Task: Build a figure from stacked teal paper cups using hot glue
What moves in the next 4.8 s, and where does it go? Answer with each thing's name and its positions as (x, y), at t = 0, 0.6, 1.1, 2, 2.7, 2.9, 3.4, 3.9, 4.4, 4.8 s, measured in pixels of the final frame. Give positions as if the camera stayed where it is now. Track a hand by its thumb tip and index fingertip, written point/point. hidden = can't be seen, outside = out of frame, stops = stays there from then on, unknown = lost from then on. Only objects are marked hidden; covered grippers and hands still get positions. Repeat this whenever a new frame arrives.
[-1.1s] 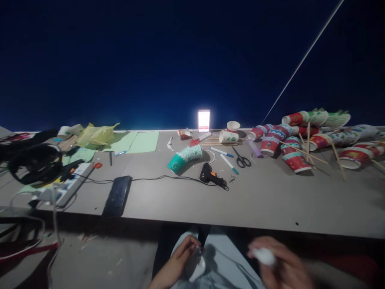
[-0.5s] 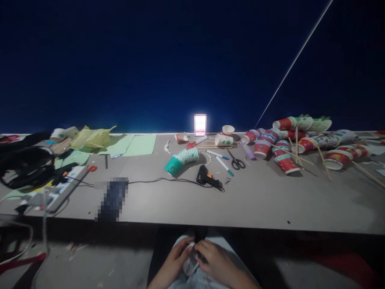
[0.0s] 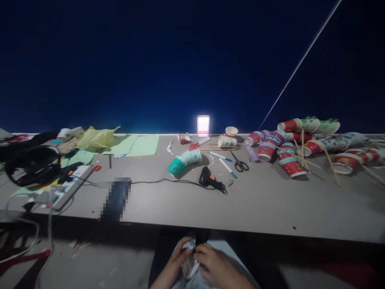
white earbud case: (189, 263) (179, 250) (108, 206) (106, 186) (101, 187) stops
cut red paper cup: (183, 139) (183, 139) (183, 139) (183, 139) (183, 139) (183, 139) (183, 139) (187, 136) (203, 162) (208, 170)
left hand: (188, 249)/(192, 240) (182, 255)/(186, 240) (119, 202)/(114, 199) (117, 185)/(107, 181) (188, 163)/(183, 150) (186, 165)/(183, 153) (187, 167)/(188, 155) (188, 167)/(187, 154) (194, 164)/(195, 150) (209, 165)/(207, 167)
right hand: (201, 268)/(192, 265) (199, 254)/(191, 247) (212, 228)/(205, 228) (214, 176)/(209, 171) (222, 154)/(219, 148) (224, 144)/(223, 137) (190, 137)/(188, 130) (191, 132)/(187, 131) (210, 157)/(206, 151) (216, 162)/(212, 155)

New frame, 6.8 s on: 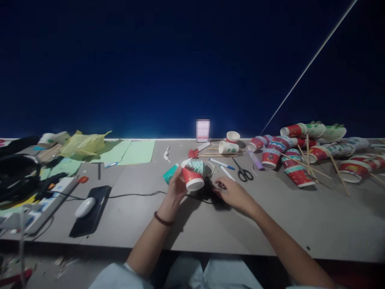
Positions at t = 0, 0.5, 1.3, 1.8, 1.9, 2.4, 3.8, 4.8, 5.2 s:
cut red paper cup: (193, 178) (199, 177) (205, 179) (206, 179) (206, 180) (209, 186) (209, 189) (208, 194) (208, 194)
black scissors: (243, 172) (241, 175) (237, 182) (229, 186) (226, 188) (222, 190) (222, 191) (220, 196) (220, 195)
left hand: (183, 165)/(187, 167) (188, 168)/(189, 168) (198, 172)/(197, 173) (199, 172)/(198, 176) (200, 173)/(199, 176) (206, 177)/(205, 181) (209, 180)/(207, 182) (208, 183)/(202, 188) (208, 184)/(202, 188)

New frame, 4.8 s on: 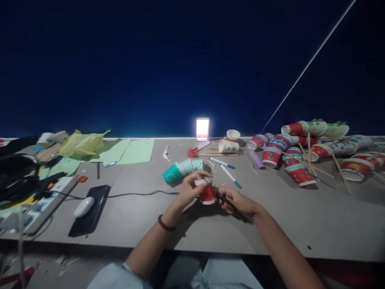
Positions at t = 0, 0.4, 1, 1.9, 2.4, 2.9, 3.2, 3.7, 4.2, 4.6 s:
cut red paper cup: (207, 193) (207, 194) (208, 195) (207, 188) (210, 191) (207, 192) (188, 175) (156, 162) (156, 163) (158, 161)
black scissors: (219, 196) (219, 196) (233, 190) (242, 176) (246, 185) stops
small white paper piece: hidden hidden hidden hidden hidden (216, 175) (218, 169) (211, 173) (208, 168) (205, 166)
left hand: (207, 183)/(201, 188) (207, 183)/(202, 188) (207, 182)/(202, 189) (207, 194)/(207, 196) (210, 195)/(208, 198) (211, 196)/(213, 197) (189, 170)/(187, 176) (161, 161)/(162, 162) (157, 170)/(159, 164) (176, 176)/(173, 164)
right hand: (217, 204)/(222, 201) (216, 202)/(222, 201) (238, 193)/(230, 195) (243, 180)/(246, 179) (234, 175)/(233, 174) (215, 175)/(216, 175) (219, 169)/(218, 168) (213, 171)/(213, 163) (211, 167)/(213, 166) (204, 167)/(205, 165)

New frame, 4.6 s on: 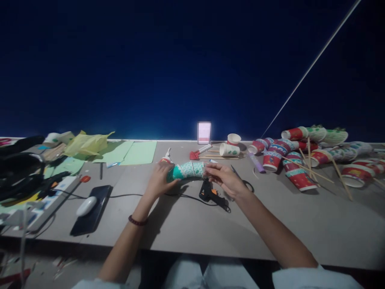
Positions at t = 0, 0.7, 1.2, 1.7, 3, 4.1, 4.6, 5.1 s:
stack of teal paper cups: (185, 170) (204, 158) (199, 165) (198, 165) (196, 158) (194, 156) (190, 161) (188, 164)
small white paper piece: (206, 169) (219, 146) (211, 148) (210, 149) (208, 151) (204, 156) (208, 153) (208, 151)
left hand: (177, 178)/(175, 166) (195, 152)/(190, 137) (198, 148)/(199, 139) (198, 147)/(198, 138) (192, 141)/(190, 133) (189, 139)/(185, 131) (189, 143)/(183, 137) (185, 148)/(179, 143)
right hand: (206, 169)/(206, 167) (219, 145)/(220, 144) (211, 149)/(215, 151) (210, 150)/(215, 152) (210, 150)/(214, 153) (204, 155)/(210, 156) (207, 153)/(209, 152) (208, 154)/(205, 151)

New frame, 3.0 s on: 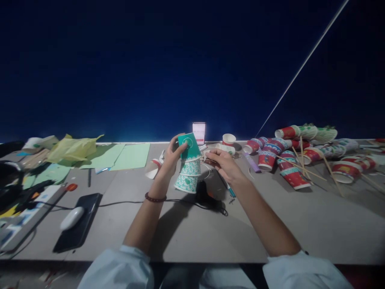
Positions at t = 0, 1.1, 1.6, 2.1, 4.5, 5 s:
stack of teal paper cups: (190, 163) (188, 161) (184, 164) (183, 167) (171, 170) (171, 170)
small white paper piece: (203, 153) (199, 159) (203, 156) (203, 154) (193, 146) (195, 147)
left hand: (186, 144)/(184, 135) (182, 141)/(179, 134) (183, 145)/(177, 139) (180, 150)/(173, 145) (193, 151)/(192, 144) (195, 152)/(194, 145)
right hand: (205, 153)/(209, 156) (199, 158)/(205, 159) (202, 156)/(204, 155) (203, 157)/(200, 153) unknown

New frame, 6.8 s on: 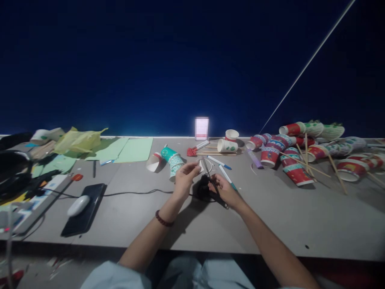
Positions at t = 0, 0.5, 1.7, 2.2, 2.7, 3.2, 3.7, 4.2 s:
black scissors: (211, 177) (209, 179) (209, 180) (209, 181) (210, 180) (219, 175) (234, 171) (219, 177)
right hand: (206, 185)/(210, 182) (205, 187)/(211, 185) (204, 189)/(212, 188) (204, 188)/(212, 188) (205, 185)/(214, 186) (214, 177)/(221, 181) (235, 175)/(238, 173) (214, 180)/(222, 178)

